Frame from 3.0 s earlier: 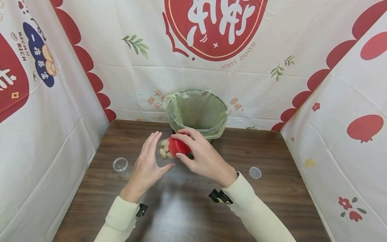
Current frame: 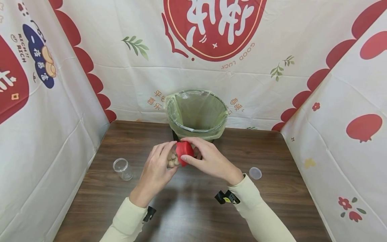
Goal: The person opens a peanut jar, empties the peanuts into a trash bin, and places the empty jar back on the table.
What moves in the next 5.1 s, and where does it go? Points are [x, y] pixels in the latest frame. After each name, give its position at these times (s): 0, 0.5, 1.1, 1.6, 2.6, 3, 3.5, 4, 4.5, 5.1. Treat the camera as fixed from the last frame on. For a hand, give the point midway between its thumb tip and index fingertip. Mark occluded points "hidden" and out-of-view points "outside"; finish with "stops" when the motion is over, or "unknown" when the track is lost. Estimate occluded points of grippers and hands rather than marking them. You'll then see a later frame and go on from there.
red jar lid: [184, 153] [186, 154] [187, 154] [187, 154] [190, 155] [196, 149] [213, 136] [237, 122] [250, 125] [252, 136]
right hand: [187, 150] [188, 151] [190, 151] [190, 151] [193, 154] [198, 148] [217, 135] [242, 120] [254, 123] [256, 135]

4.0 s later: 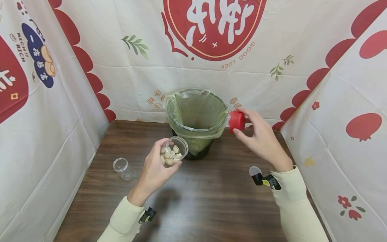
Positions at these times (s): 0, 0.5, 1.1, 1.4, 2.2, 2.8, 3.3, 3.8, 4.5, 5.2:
clear plastic jar: [173, 152] [172, 153] [171, 151] [171, 150] [170, 149] [167, 147] [155, 136] [150, 127] [159, 110] [171, 101]
red jar lid: [237, 122] [249, 125] [251, 135] [251, 142] [247, 158] [249, 160] stops
bunch of peanuts: [171, 156] [170, 155] [170, 154] [169, 153] [168, 153] [165, 151] [153, 141] [146, 130] [155, 114] [166, 105]
left hand: [181, 152] [181, 153] [180, 151] [179, 150] [179, 150] [176, 147] [163, 136] [157, 126] [165, 109] [177, 101]
right hand: [242, 120] [254, 123] [256, 134] [256, 142] [254, 156] [253, 157] [258, 141] [252, 118] [230, 102] [229, 103]

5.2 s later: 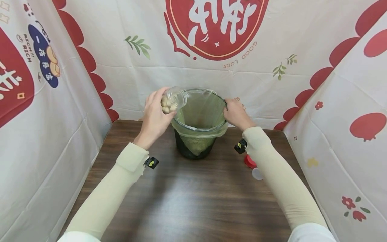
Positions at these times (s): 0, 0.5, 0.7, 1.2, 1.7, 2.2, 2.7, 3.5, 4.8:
clear plastic jar: [173, 101] [181, 97] [185, 92] [186, 79] [187, 74] [187, 70] [185, 73] [187, 70] [183, 72]
bunch of peanuts: [169, 104] [176, 101] [180, 97] [182, 84] [185, 79] [189, 77] [194, 109] hidden hidden
left hand: [180, 101] [186, 96] [189, 90] [190, 77] [194, 70] [193, 67] [188, 70] [191, 64] [185, 69]

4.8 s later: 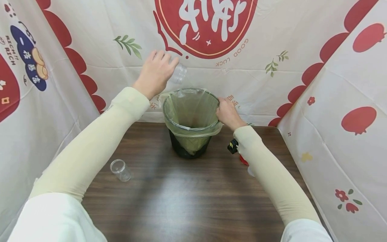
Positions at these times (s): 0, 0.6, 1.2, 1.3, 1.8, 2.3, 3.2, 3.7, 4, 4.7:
clear plastic jar: [175, 71] [172, 87] [172, 85] [172, 84] [175, 82] [176, 82] [155, 110] [154, 133] [151, 144] [148, 165]
left hand: [177, 68] [171, 84] [172, 81] [173, 80] [177, 77] [177, 77] [162, 110] [163, 132] [160, 143] [154, 164]
right hand: [225, 102] [225, 102] [225, 102] [225, 102] [228, 98] [229, 101] [236, 120] [235, 135] [232, 141] [230, 148]

